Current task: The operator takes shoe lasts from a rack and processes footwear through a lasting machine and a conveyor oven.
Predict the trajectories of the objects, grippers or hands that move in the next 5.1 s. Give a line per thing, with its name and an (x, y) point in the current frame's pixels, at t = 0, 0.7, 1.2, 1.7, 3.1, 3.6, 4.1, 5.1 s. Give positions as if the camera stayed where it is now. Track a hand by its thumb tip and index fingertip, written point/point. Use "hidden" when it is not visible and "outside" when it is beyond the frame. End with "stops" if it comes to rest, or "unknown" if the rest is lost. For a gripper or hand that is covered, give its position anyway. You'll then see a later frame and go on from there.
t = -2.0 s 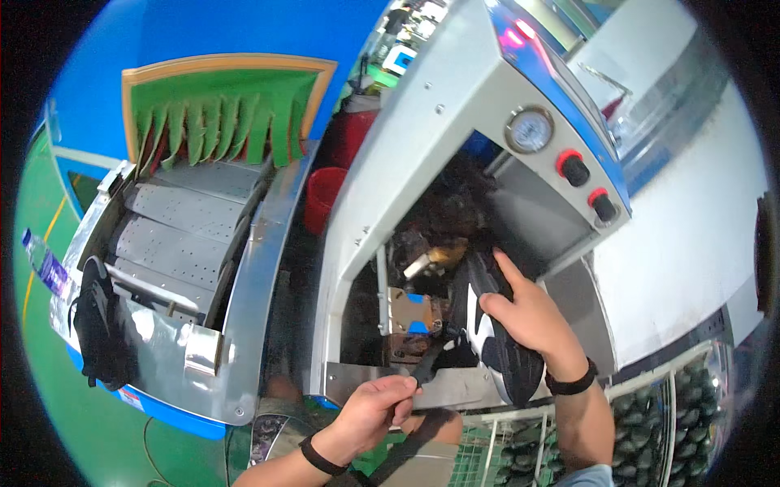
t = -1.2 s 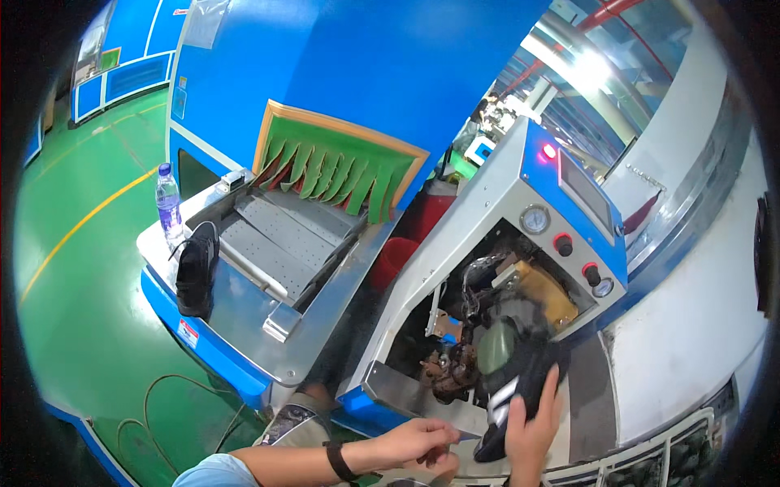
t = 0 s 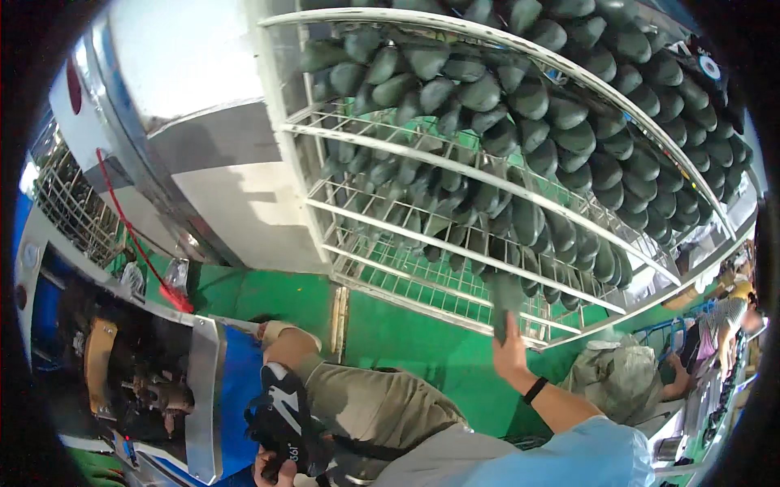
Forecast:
black and white sneaker: (285, 418) outside outside hidden hidden hidden hidden hidden
left hand: (288, 461)/(280, 453) outside outside unknown
right hand: (496, 340)/(511, 311) (478, 293)/(470, 280) (292, 344)/(289, 335) (256, 406)/(252, 399) (279, 358)/(278, 354) (275, 369)/(276, 364) (268, 376)/(276, 366) (282, 415)/(271, 406)

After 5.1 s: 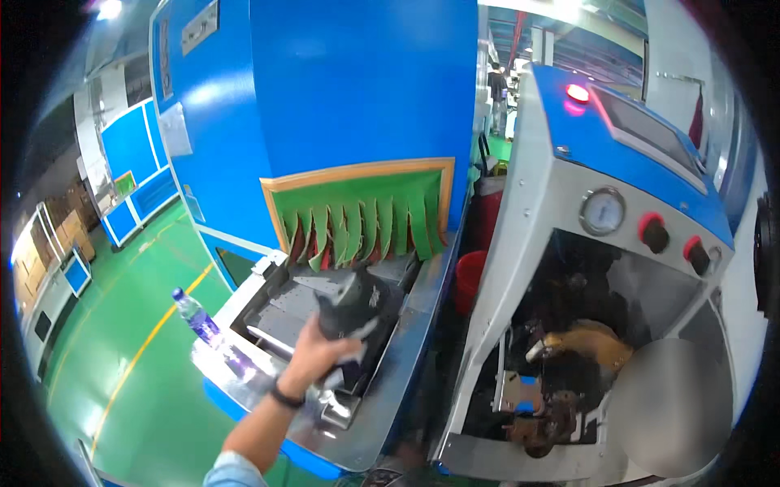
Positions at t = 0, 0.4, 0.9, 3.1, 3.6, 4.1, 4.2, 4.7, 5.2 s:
black and white sneaker: (353, 317) outside outside outside outside outside outside (254, 366) (244, 362)
green shoe last: hidden hidden (568, 469) (601, 448) hidden hidden hidden hidden hidden
left hand: (356, 338)/(341, 313) outside outside outside outside outside outside (231, 374)/(225, 372) (308, 264)/(301, 269)
right hand: outside outside outside/(601, 469) outside/(606, 437) unknown

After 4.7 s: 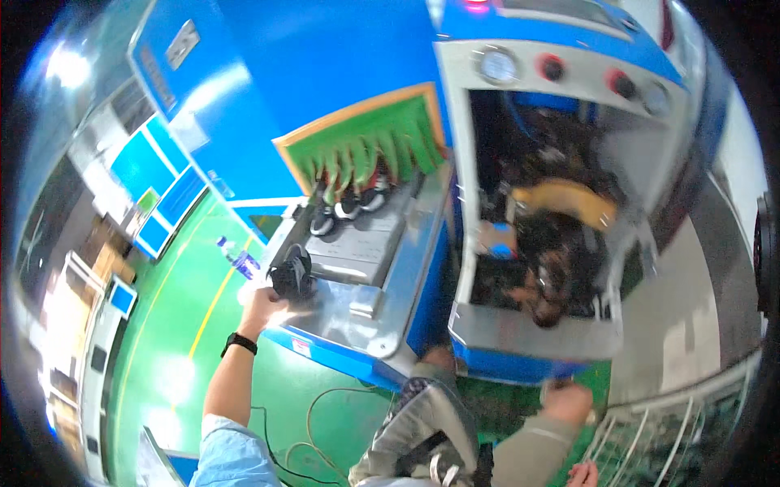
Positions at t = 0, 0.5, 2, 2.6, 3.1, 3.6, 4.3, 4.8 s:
black and white sneaker: (323, 215) (325, 219) (596, 353) (594, 252) (613, 240) (571, 418) (508, 417) (544, 442)
green shoe last: hidden hidden (573, 308) hidden hidden (577, 268) (590, 355) outside
left hand: (276, 295)/(272, 297) (332, 201)/(327, 209) (540, 447)/(520, 446) (524, 309)/(531, 320) (546, 335)/(552, 348) (523, 365)/(562, 392) (491, 426)/(492, 413) (499, 467)/(514, 444)
right hand: (585, 468)/(582, 465) (569, 409)/(567, 417) (606, 368)/(626, 309) (571, 231)/(583, 184) (587, 223)/(592, 157) (573, 446)/(599, 406) (569, 426)/(614, 379) outside

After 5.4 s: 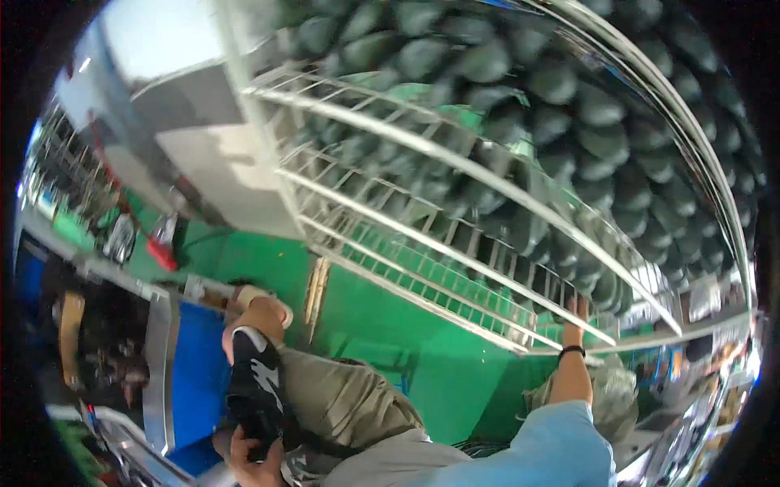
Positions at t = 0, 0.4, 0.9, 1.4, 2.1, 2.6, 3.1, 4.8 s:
black and white sneaker: (253, 399) outside outside outside hidden hidden hidden hidden
black and white sneaker: outside outside outside outside outside (124, 479) (132, 482) hidden
left hand: (275, 445)/(254, 440) outside outside outside outside (105, 445)/(113, 464) (126, 465)/(133, 479) unknown
right hand: (571, 302)/(578, 295) (247, 329)/(252, 332) (240, 333)/(242, 321) (223, 355)/(228, 350) (239, 347)/(239, 343) (254, 328)/(257, 324) (221, 354)/(226, 351) (250, 322)/(246, 321)

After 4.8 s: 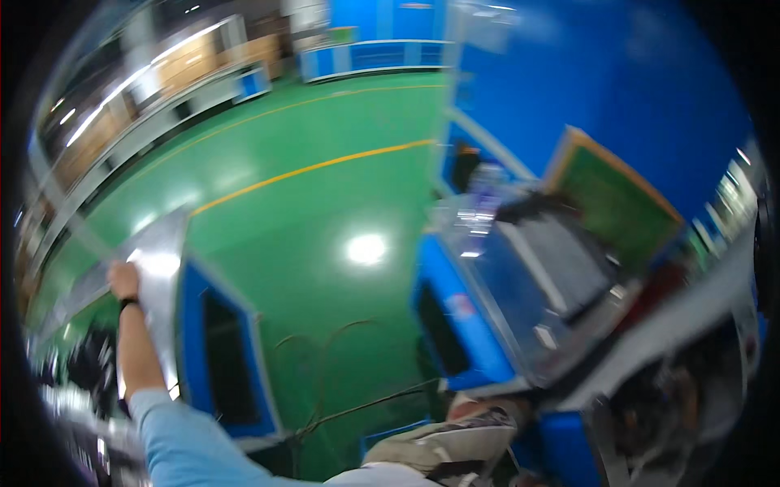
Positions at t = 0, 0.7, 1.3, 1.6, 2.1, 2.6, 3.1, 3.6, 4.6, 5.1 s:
black and white sneaker: hidden (601, 252) (592, 247) (573, 267) (597, 356) outside outside (679, 430) (673, 454) outside
green shoe last: hidden hidden hidden (579, 258) (594, 309) (626, 389) (640, 461) (655, 445) (682, 408) (670, 435)
left hand: (131, 274)/(126, 271) (586, 247)/(585, 243) (584, 268)/(586, 232) (560, 279)/(565, 249) (578, 360)/(578, 340) outside/(555, 471) (599, 455)/(586, 466) outside outside (553, 481)/(545, 484)
right hand: outside outside (569, 485)/(565, 486) outside (536, 483)/(568, 467) outside outside/(647, 480) (677, 419)/(694, 396) (645, 474)/(688, 453) (655, 466)/(653, 459)

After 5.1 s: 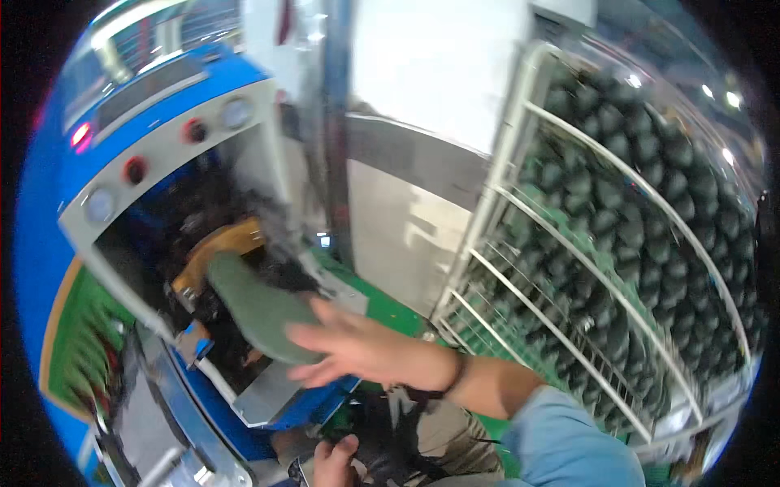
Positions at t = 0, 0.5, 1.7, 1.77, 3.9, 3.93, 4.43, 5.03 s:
black and white sneaker: (378, 444) (345, 434) outside outside outside stops
green shoe last: (262, 310) (422, 354) hidden hidden hidden hidden hidden hidden
black and white sneaker: hidden hidden hidden hidden (157, 379) (164, 368) (166, 329) (235, 303)
green shoe last: hidden hidden hidden hidden (259, 314) (248, 311) (232, 300) (216, 288)
left hand: (350, 437)/(359, 430) (303, 447)/(316, 443) outside outside (343, 432)/(352, 445) (322, 421)/(334, 434) (270, 371)/(287, 374) (326, 372)/(340, 372)
right hand: (302, 344)/(308, 306) (457, 357)/(431, 359) (463, 320)/(459, 328) (446, 329)/(444, 338) (322, 323)/(300, 246) (302, 313)/(282, 238) (239, 281)/(225, 232) (250, 275)/(225, 213)

